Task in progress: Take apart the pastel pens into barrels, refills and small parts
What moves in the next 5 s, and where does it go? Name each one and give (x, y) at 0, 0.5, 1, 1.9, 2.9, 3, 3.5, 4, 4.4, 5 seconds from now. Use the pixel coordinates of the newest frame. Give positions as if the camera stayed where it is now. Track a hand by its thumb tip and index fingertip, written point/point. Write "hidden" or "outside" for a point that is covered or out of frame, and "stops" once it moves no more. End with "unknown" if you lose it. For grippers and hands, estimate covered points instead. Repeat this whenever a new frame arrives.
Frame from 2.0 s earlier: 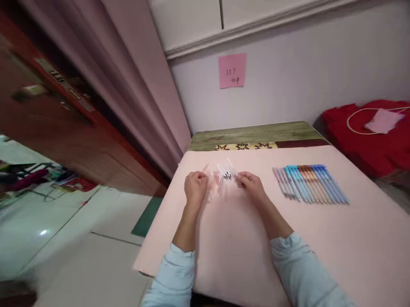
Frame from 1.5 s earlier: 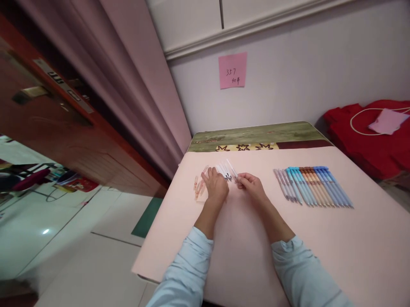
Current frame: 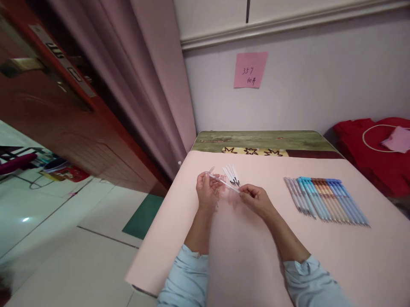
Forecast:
left hand: (207, 173)/(209, 174) (224, 177)/(223, 176) (225, 178)/(225, 177) (225, 178)/(225, 177) (226, 177)/(226, 178) (227, 178)/(226, 178) (227, 178)/(227, 179) stops
right hand: (240, 194)/(240, 195) (243, 186)/(244, 184) (246, 183)/(244, 191) (244, 185)/(244, 192) (239, 189)/(241, 189) (242, 187)/(241, 193) (242, 187)/(240, 192) (242, 187)/(240, 196) (240, 188)/(240, 196) (238, 190)/(239, 191)

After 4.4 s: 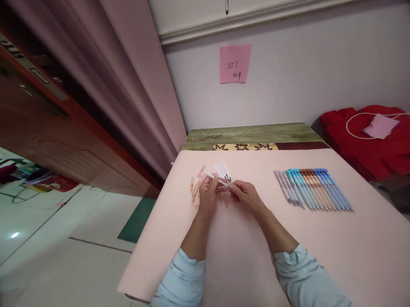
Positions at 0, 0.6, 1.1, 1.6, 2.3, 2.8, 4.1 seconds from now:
pale mauve pen: (220, 182) (221, 181) (226, 180) (275, 182) (278, 183) (272, 189) (272, 189)
left hand: (218, 178)/(219, 178) (218, 177)/(219, 179) (222, 176)/(220, 179) (214, 178)/(217, 179) (192, 184)/(195, 185) (172, 187)/(172, 185) (182, 185)/(181, 182)
right hand: (230, 186)/(231, 194) (228, 188)/(230, 189) (228, 186)/(229, 186) (276, 190)/(276, 192) (284, 192)/(284, 193) (270, 192)/(270, 191) (205, 207)/(208, 207)

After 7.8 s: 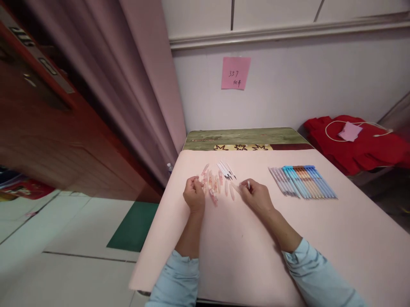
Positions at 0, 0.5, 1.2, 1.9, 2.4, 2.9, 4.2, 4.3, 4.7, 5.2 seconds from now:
white pen refill: (249, 184) (251, 202) (267, 182) (259, 177) (258, 178) (244, 186) (223, 185) (223, 185) (244, 174) (250, 178)
translucent peach pen grip section: (237, 188) (231, 185) (227, 185) (238, 191) (238, 191) (237, 191) (231, 194) (231, 194) (249, 185) (255, 186)
left hand: (197, 181)/(199, 179) (229, 189)/(227, 186) (229, 189)/(226, 187) (237, 194)/(237, 190) (237, 195)/(238, 191) (237, 196)/(238, 191) (226, 187)/(218, 174) (226, 187)/(219, 176) (200, 179)/(196, 176) (191, 181)/(187, 178)
right hand: (243, 188)/(242, 189) (239, 187)/(238, 186) (252, 177)/(248, 177) (254, 176)/(241, 176) (253, 178)/(239, 178) (241, 186)/(231, 184) (232, 196)/(230, 192) (231, 195)/(231, 195) (249, 184)/(249, 184) (256, 185)/(258, 184)

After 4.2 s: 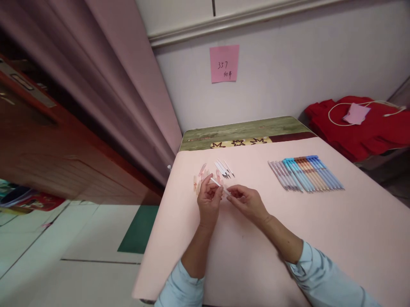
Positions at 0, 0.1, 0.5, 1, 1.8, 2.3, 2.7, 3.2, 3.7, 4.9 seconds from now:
white pen refill: (219, 186) (219, 186) (242, 172) (248, 175) stops
translucent peach pen grip section: (229, 194) (229, 195) (248, 183) (255, 183) stops
translucent pink pen barrel: hidden hidden hidden hidden hidden hidden (220, 180) (212, 185) (197, 179) (192, 180)
white pen refill: hidden hidden hidden hidden hidden hidden hidden (226, 171) (228, 170) (211, 183)
left hand: (222, 189)/(213, 175) (221, 188)/(214, 177) (195, 182)/(191, 178) (187, 184)/(183, 181) (189, 185)/(188, 182) (189, 185)/(188, 182) (192, 184)/(191, 181) (215, 186)/(214, 187) (199, 180)/(201, 180) (195, 179)/(197, 182)
right hand: (229, 197)/(228, 193) (228, 196)/(228, 195) (247, 182)/(247, 182) (256, 182)/(257, 181) (221, 180)/(223, 178) (223, 186)/(224, 179) (224, 183)/(226, 183) (218, 191)/(218, 192) (236, 173)/(236, 174) (227, 190)/(227, 192)

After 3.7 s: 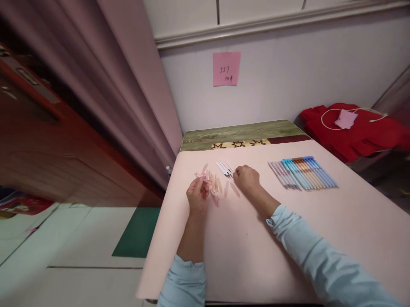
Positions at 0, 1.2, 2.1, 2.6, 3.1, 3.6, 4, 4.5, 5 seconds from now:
white pen refill: (250, 176) (250, 176) (250, 176) (250, 176) (250, 176) (248, 174) (246, 174) (219, 186) (218, 185)
translucent peach pen grip section: (258, 184) (258, 184) (258, 184) (258, 184) (258, 184) (255, 181) (253, 179) (233, 189) (234, 190)
translucent pink pen barrel: (201, 177) (196, 178) (194, 176) (187, 179) (189, 178) (203, 178) (205, 178) (200, 179) (200, 179)
white pen refill: (230, 170) (218, 180) (238, 172) (229, 176) stops
left hand: (203, 178)/(205, 179) (199, 178)/(201, 180) (200, 178)/(200, 176) (192, 179)/(192, 178) (194, 179)/(194, 177) (206, 181)/(206, 175) (212, 183)/(211, 176) (204, 179)/(204, 177) (207, 181)/(207, 179)
right hand: (237, 173)/(237, 174) (231, 188)/(230, 190) (243, 179)/(243, 178) (227, 189)/(225, 191) (220, 198)/(217, 197) (256, 178)/(258, 177) (253, 180)/(255, 182) (229, 191)/(229, 191) (231, 191)/(230, 190)

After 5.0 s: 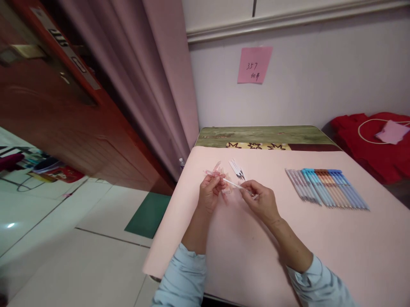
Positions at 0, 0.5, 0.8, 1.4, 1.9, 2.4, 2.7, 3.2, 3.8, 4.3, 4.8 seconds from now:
white pen refill: (232, 183) (236, 185) (236, 185) (235, 184) (258, 174) (262, 181) stops
translucent peach pen grip section: (247, 191) (247, 194) (247, 193) (248, 192) (265, 179) (269, 186) (271, 191) stops
translucent pink pen barrel: (213, 175) (225, 179) (225, 178) (218, 176) (206, 174) stops
left hand: (220, 177)/(219, 175) (230, 182)/(229, 179) (231, 182)/(229, 180) (225, 178)/(225, 177) (208, 175)/(209, 173) (211, 175)/(212, 173) stops
right hand: (243, 191)/(242, 190) (242, 191)/(241, 190) (242, 190)/(241, 189) (244, 191)/(243, 190) (266, 180)/(264, 181) (243, 187)/(241, 188) (229, 191)/(230, 195) (230, 191)/(232, 195) (232, 191)/(234, 195) (245, 184)/(244, 187) (241, 189)/(239, 188)

